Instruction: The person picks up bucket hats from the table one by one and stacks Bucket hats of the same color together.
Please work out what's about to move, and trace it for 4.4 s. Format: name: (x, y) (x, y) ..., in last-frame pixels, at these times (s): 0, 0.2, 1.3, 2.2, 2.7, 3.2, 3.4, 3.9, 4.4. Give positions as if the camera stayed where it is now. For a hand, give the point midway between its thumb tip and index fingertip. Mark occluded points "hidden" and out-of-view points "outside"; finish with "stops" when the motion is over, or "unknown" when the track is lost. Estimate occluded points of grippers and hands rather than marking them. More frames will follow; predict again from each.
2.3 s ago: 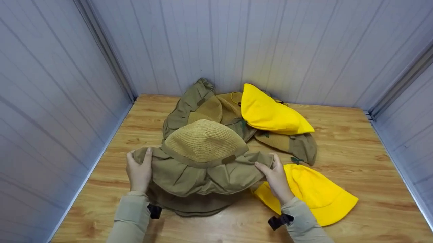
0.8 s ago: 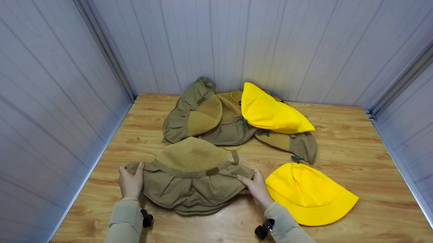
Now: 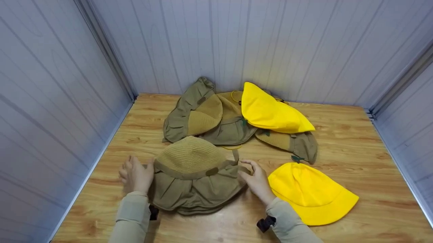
left hand: (141, 156) (163, 148) unknown
right hand: (237, 165) (225, 161) (201, 172) (201, 176) (207, 166) (259, 128) (282, 124) (292, 122) (290, 125)

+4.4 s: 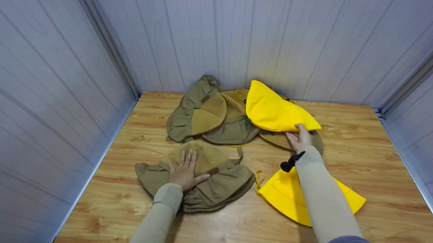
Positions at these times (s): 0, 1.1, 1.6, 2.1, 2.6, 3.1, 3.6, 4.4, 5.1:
yellow bucket hat with green sprout: (277, 111) (264, 116) (266, 123) (261, 127) (261, 125) (264, 129) (269, 133) (277, 132) (285, 135)
left hand: (200, 161) (231, 152) (253, 143) (257, 133) (255, 132) (250, 135) (245, 139) (243, 136) (238, 127)
right hand: (295, 124) (269, 132) (260, 138) (253, 144) (258, 139) (271, 134) (284, 132) (286, 138) (287, 144)

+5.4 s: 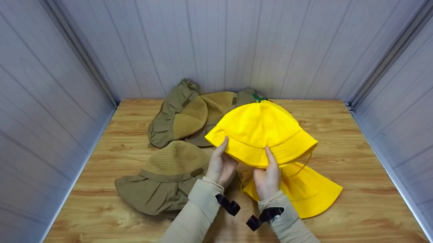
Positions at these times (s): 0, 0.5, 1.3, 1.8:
yellow bucket hat with green sprout: (262, 134) (260, 135) (257, 143) (266, 148)
left hand: (229, 131) (232, 135) (231, 139) (233, 139)
right hand: (267, 142) (269, 143) (287, 143) (296, 148)

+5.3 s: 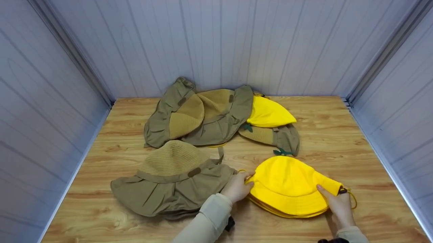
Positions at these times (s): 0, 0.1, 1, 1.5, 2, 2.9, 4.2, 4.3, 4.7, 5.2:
left hand: (252, 176) (251, 176) (261, 179) (266, 183) (267, 185) unknown

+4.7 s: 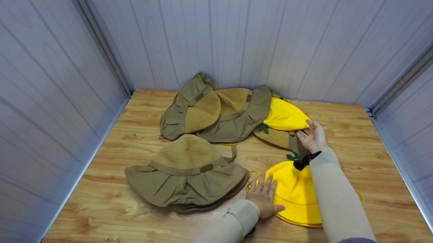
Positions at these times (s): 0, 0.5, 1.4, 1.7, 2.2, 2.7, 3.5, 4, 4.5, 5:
yellow bucket hat with green sprout: (285, 115) (284, 115) (283, 117) (282, 121) (283, 130) (281, 148) (282, 149) (281, 146) stops
right hand: (308, 119) (304, 119) (300, 124) (298, 127) (294, 142) (280, 169) (278, 168) (274, 164) (265, 163) (270, 159)

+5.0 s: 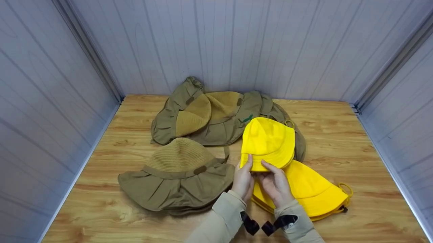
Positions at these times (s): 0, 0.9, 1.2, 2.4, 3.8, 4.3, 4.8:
yellow bucket hat with green sprout: (268, 144) (275, 147) (276, 148) (277, 158) (302, 179) (300, 189) (295, 186)
left hand: (250, 149) (247, 151) (247, 150) (251, 157) (255, 168) (256, 177) (253, 173)
right hand: (261, 158) (281, 151) (281, 152) (294, 162) (333, 175) unknown

